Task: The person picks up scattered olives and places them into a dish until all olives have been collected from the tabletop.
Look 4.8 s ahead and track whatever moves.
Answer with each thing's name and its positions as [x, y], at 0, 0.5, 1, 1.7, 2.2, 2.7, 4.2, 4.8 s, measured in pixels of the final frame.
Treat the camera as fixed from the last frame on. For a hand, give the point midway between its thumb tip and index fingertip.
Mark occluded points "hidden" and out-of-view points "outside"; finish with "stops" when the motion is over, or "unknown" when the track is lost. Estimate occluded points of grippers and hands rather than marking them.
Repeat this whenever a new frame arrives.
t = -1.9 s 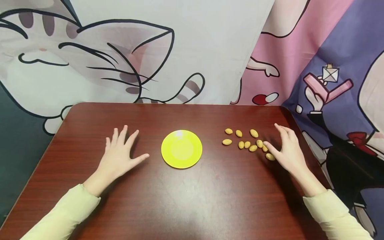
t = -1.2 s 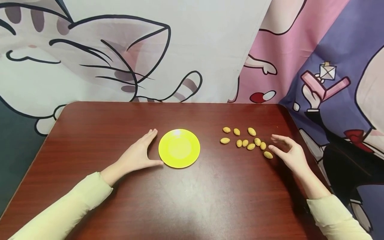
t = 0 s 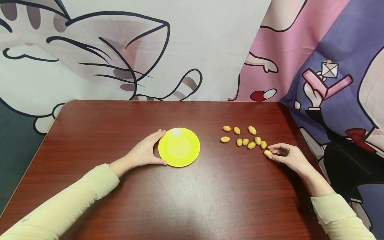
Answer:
yellow olive: [268, 153] [267, 153] [260, 146] [232, 137] [217, 137] [201, 136] [181, 144] [182, 143]
right hand: [269, 152] [269, 153] [262, 146] [233, 138] [217, 138] [200, 136] [182, 140] [202, 132]

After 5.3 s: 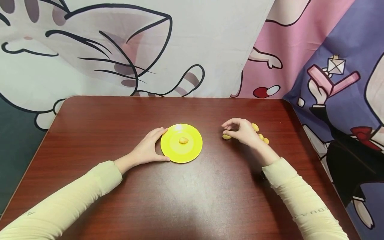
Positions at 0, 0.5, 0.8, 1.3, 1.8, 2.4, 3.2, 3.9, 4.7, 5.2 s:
yellow olive: [226, 137] [226, 137] [227, 136] [227, 136] [215, 133] [196, 133] [188, 136] stops
right hand: [223, 130] [228, 135] [228, 136] [227, 136] [216, 134] [195, 134] [187, 135] [188, 135] [201, 126] [217, 121]

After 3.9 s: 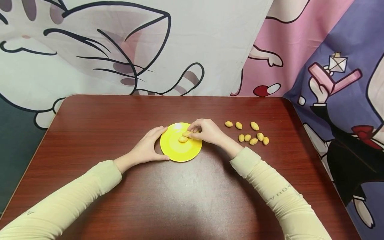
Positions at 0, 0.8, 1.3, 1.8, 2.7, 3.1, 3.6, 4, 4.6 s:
yellow olive: [229, 124] [229, 124] [229, 124] [229, 124] [228, 124] [228, 123] [220, 124] [210, 126] [200, 132]
right hand: [187, 134] [201, 125] [217, 120] [229, 120] [228, 123] [228, 122] [219, 123] [210, 126] [199, 132]

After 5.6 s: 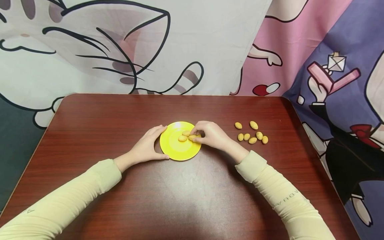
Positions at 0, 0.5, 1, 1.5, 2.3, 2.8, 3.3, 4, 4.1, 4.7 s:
yellow olive: [238, 125] [238, 125] [238, 125] [238, 125] [238, 126] [238, 125] [238, 125] [233, 124] [231, 124] [214, 125]
right hand: [191, 138] [190, 139] [197, 132] [217, 123] [237, 122] [238, 125] [238, 125] [232, 124] [230, 124] [213, 126]

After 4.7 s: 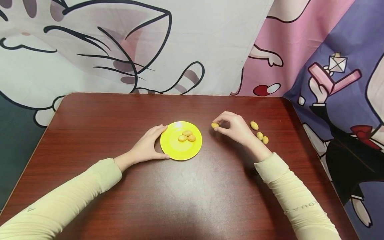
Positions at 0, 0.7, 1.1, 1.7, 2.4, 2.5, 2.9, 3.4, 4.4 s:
yellow olive: [215, 125] [198, 135] [191, 140] [188, 142] stops
right hand: [214, 126] [197, 135] [189, 141] [185, 144] [185, 143] [189, 141] [201, 134] [220, 129] [240, 134]

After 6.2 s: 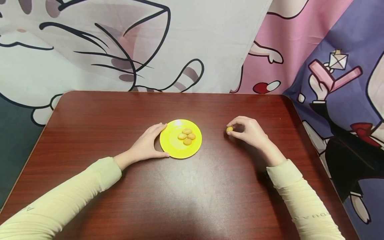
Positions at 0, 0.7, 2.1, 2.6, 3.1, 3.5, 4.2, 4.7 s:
yellow olive: [230, 130] [205, 131] [183, 144] [182, 145] [178, 143] stops
right hand: [227, 130] [203, 131] [180, 145] [180, 146] [182, 142] [197, 135] [227, 122] [242, 123]

